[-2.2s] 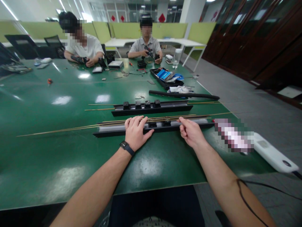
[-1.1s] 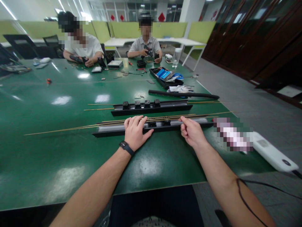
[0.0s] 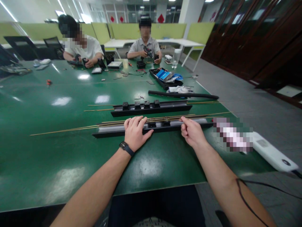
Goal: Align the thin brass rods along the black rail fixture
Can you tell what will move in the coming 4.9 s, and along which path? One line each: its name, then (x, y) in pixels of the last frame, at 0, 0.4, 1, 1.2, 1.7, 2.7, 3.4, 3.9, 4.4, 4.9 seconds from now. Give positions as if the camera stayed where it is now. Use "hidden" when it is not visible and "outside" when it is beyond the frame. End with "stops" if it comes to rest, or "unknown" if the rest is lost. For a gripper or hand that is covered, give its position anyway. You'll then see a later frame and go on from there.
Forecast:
thin brass rod: (125, 122) (126, 122) (128, 122) (129, 122) (131, 121) (133, 121) (135, 121) (137, 121) (139, 121) (140, 120)

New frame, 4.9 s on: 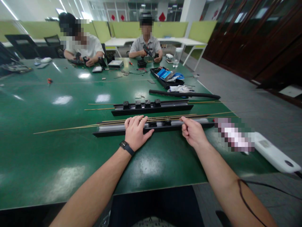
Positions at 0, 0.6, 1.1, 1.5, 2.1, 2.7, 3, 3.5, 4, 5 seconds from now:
thin brass rod: (141, 120) (143, 120) (144, 120) (145, 120) (147, 119) (148, 119) (149, 119) (150, 119) stops

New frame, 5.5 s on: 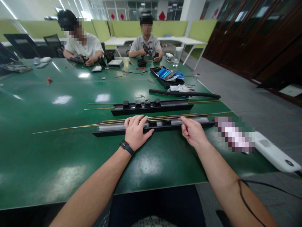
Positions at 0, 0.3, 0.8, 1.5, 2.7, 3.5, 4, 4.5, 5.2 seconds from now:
thin brass rod: (153, 119) (151, 119) (149, 119) (145, 119) (138, 119) (133, 120) (131, 120) (129, 120) (123, 122)

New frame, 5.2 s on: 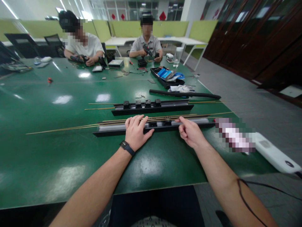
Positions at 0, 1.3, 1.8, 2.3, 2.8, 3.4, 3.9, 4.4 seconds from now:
thin brass rod: (124, 122) (121, 122) (117, 123) (115, 123) (116, 123) stops

